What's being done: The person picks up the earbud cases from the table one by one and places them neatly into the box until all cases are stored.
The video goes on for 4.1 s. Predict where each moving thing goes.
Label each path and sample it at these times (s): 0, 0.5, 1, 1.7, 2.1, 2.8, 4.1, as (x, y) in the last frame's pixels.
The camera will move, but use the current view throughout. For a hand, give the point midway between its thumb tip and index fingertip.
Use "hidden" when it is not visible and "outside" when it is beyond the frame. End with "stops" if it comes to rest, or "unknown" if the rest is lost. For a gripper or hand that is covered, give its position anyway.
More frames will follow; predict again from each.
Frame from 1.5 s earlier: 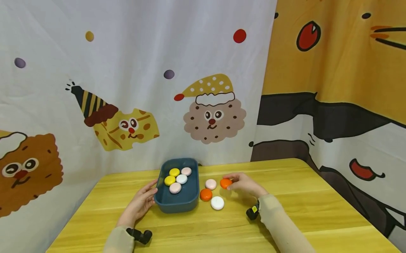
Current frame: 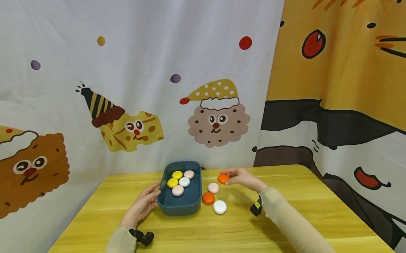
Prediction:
orange earbud case: (224, 179) (219, 175) (215, 173) (207, 172) (202, 172) (195, 174) (193, 186)
right hand: (224, 179) (219, 176) (214, 174) (206, 173) (200, 173) (193, 174) (206, 174)

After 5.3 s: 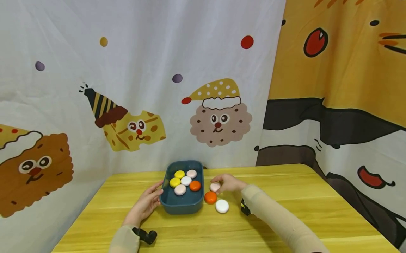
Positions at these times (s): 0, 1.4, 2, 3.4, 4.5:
pale pink earbud case: (215, 187) (218, 173) (217, 168) (211, 157) (187, 168)
right hand: (215, 189) (217, 175) (216, 169) (210, 158) (185, 170)

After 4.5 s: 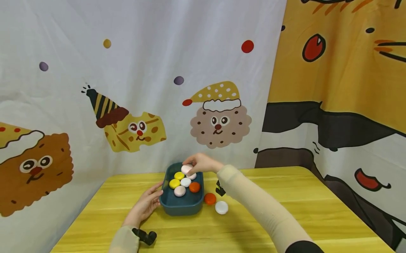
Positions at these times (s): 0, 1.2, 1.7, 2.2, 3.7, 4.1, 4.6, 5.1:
pale pink earbud case: (187, 169) (173, 190) (172, 200) stops
right hand: (185, 171) (172, 190) (174, 188) (188, 177) (218, 208) (219, 208) stops

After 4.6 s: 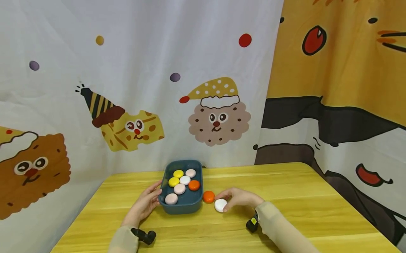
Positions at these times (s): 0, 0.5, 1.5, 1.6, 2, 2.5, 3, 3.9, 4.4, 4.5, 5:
white earbud case: (221, 205) (221, 205) (220, 202) (220, 202) (221, 200) (221, 196) (222, 194) (221, 191) (215, 187) (213, 187) (205, 185)
right hand: (220, 207) (221, 207) (220, 204) (220, 204) (221, 201) (221, 198) (222, 196) (221, 193) (214, 188) (212, 188) (204, 187)

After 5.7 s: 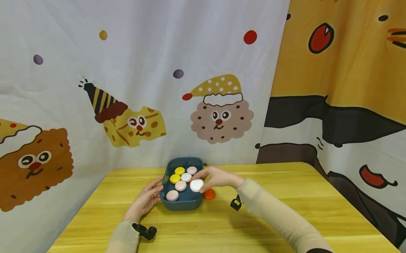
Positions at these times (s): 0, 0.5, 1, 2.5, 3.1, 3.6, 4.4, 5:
white earbud case: (197, 186) (191, 189) (186, 192) (183, 199) stops
orange earbud case: (209, 194) (209, 194) (209, 194) (209, 194) (209, 194) (209, 194) (208, 195) (212, 186)
right hand: (196, 187) (190, 191) (185, 194) (180, 196) (195, 184) (208, 189) (209, 197) (212, 188)

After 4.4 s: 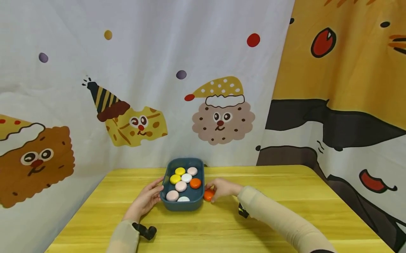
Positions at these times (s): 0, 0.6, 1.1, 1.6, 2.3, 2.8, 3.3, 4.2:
orange earbud case: (209, 195) (212, 187) (214, 179) (211, 174) (203, 172) (195, 177) (193, 181) (192, 193)
right hand: (209, 198) (212, 189) (214, 180) (211, 176) (201, 175) (194, 179) (192, 181) (191, 190)

